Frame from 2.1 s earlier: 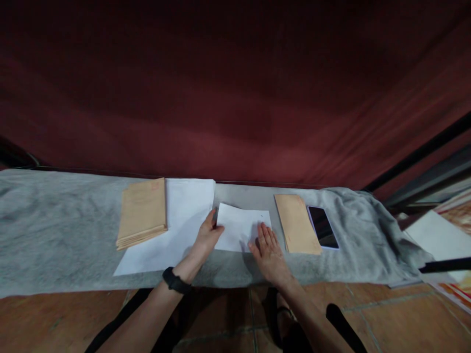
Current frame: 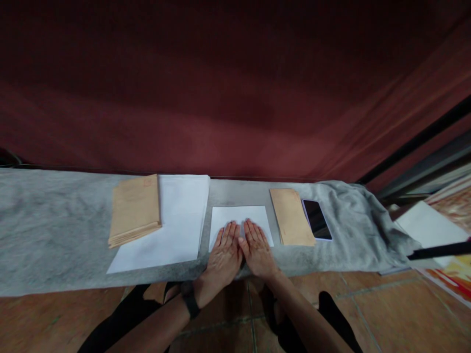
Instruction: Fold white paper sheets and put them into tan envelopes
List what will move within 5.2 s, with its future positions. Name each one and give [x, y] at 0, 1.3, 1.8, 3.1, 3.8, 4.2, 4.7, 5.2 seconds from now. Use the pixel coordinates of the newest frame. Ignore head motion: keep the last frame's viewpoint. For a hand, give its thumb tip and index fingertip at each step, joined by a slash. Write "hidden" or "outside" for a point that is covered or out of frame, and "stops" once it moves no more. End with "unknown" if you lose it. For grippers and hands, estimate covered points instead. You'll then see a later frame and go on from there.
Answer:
left hand: [236, 247]/[240, 226] [240, 240]/[246, 221] [234, 226]/[237, 212] [238, 244]/[245, 224] [237, 237]/[228, 218] [236, 236]/[224, 217] [247, 253]/[248, 232] [258, 289]/[258, 254]
right hand: [242, 241]/[243, 224] [239, 231]/[242, 217] [238, 219]/[241, 209] [239, 238]/[241, 221] [248, 238]/[255, 221] [253, 239]/[263, 221] [254, 238]/[256, 221] [243, 243]/[238, 228]

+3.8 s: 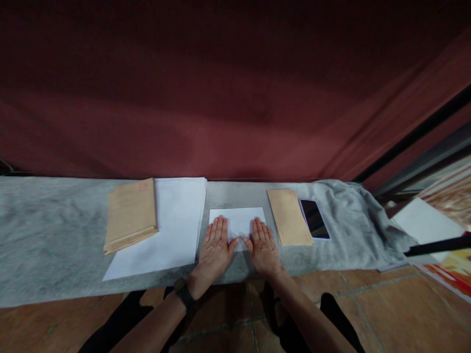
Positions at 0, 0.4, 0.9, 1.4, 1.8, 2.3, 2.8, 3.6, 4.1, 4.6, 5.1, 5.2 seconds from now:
left hand: [235, 239]/[226, 220] [234, 238]/[222, 220] [246, 255]/[246, 235] [257, 291]/[256, 257] [259, 300]/[258, 261] [259, 299]/[258, 260] [243, 261]/[245, 267] [244, 231]/[243, 218] [236, 225]/[233, 211] [240, 236]/[243, 219] [231, 226]/[225, 212] [229, 226]/[222, 212]
right hand: [246, 240]/[253, 223] [251, 241]/[261, 223] [252, 240]/[254, 223] [241, 245]/[236, 231] [239, 229]/[237, 216] [237, 223]/[237, 211] [237, 239]/[235, 222] [231, 280]/[230, 253] [239, 281]/[231, 265] [246, 236]/[246, 220] [249, 228]/[254, 213] [251, 229]/[256, 214]

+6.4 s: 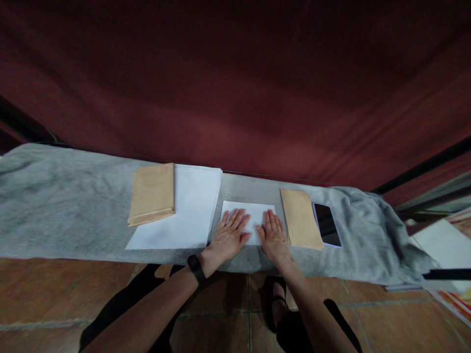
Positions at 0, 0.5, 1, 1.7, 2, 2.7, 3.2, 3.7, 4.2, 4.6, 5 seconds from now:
folded white paper sheet: [249, 224] [249, 223] [249, 223] [249, 223] [270, 198] [236, 247] [238, 245] [241, 241] [245, 230] [242, 232] [241, 233]
left hand: [249, 235]/[249, 218] [248, 235]/[248, 217] [247, 234]/[247, 216] [246, 232]/[245, 213] [239, 213]/[235, 193] [238, 222]/[243, 211] [240, 219]/[242, 218] [251, 233]/[258, 223] [234, 212]/[242, 218] [229, 211]/[230, 205] [225, 226]/[233, 212]
right hand: [259, 228]/[266, 214] [270, 226]/[275, 215] [273, 225]/[275, 221] [272, 225]/[274, 231] [295, 213]/[291, 209] [250, 272]/[243, 272] [251, 267]/[246, 263] [256, 267]/[243, 256] [263, 238]/[261, 225] [258, 226]/[263, 208] [257, 228]/[258, 214]

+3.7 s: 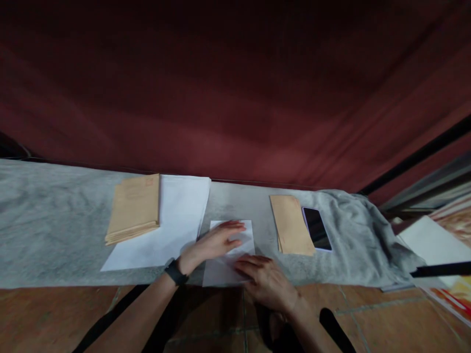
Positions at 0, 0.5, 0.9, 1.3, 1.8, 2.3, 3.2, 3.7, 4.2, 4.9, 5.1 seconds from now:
folded white paper sheet: [230, 253] [233, 240] [230, 242] [231, 244] [233, 245] [235, 231] stops
left hand: [240, 243]/[247, 232] [220, 222]/[230, 228] [216, 222]/[217, 214] [214, 238]/[222, 222] [220, 238]/[221, 235] [225, 223]/[231, 213] [229, 242]/[224, 222] [232, 248]/[237, 227] [230, 248]/[230, 228] [230, 238]/[233, 220] [238, 239]/[244, 219]
right hand: [245, 280]/[231, 269] [251, 248]/[250, 234] [247, 235]/[252, 215] [247, 237]/[247, 222] [249, 237]/[250, 221] [237, 239]/[238, 223] [247, 243]/[254, 227] [242, 242]/[245, 223] [239, 245]/[244, 227] [247, 237]/[252, 221] [235, 231]/[237, 217]

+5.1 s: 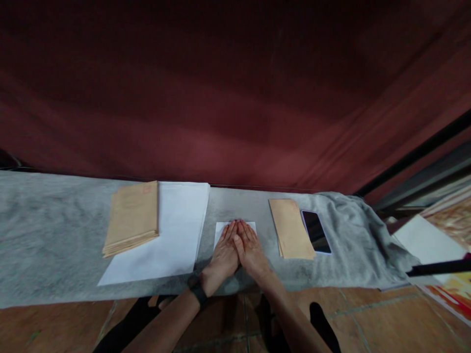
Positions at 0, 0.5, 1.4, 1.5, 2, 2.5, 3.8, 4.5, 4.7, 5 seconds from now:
left hand: [239, 245]/[244, 225] [234, 240]/[232, 221] [241, 255]/[241, 232] [243, 259]/[242, 235] [228, 254]/[234, 239] [223, 238]/[228, 238] [235, 246]/[239, 229] [234, 245]/[226, 226] stops
right hand: [236, 237]/[237, 223] [244, 239]/[249, 224] [251, 241]/[252, 224] [244, 244]/[243, 229] [257, 241]/[253, 228] [259, 241]/[251, 229] [239, 241]/[241, 227] [250, 247]/[257, 229] [252, 252]/[257, 232] [254, 261]/[257, 240]

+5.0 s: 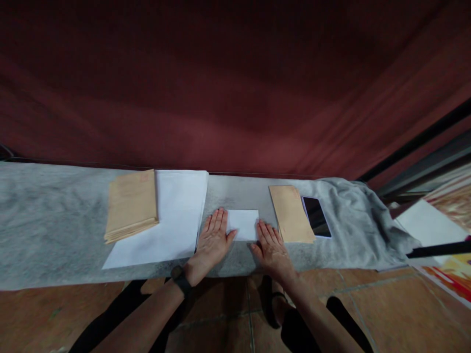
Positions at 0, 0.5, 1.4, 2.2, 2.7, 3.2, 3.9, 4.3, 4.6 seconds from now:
folded white paper sheet: [239, 225] [238, 224] [238, 224] [239, 225] [239, 226] [238, 226] [239, 226] [247, 212] [245, 231]
left hand: [234, 231]/[226, 213] [248, 241]/[247, 224] [253, 255]/[257, 234] [241, 231]/[232, 214] [229, 231]/[230, 215] [236, 232]/[231, 214] [228, 220]/[232, 212] [231, 219]/[237, 221] [227, 242]/[237, 245]
right hand: [253, 246]/[256, 226] [257, 239]/[254, 223] [253, 220]/[247, 214] [249, 225]/[248, 214] [233, 227]/[235, 213] [240, 232]/[244, 216] [252, 231]/[257, 217] [281, 212]/[271, 203] [264, 218]/[259, 213]

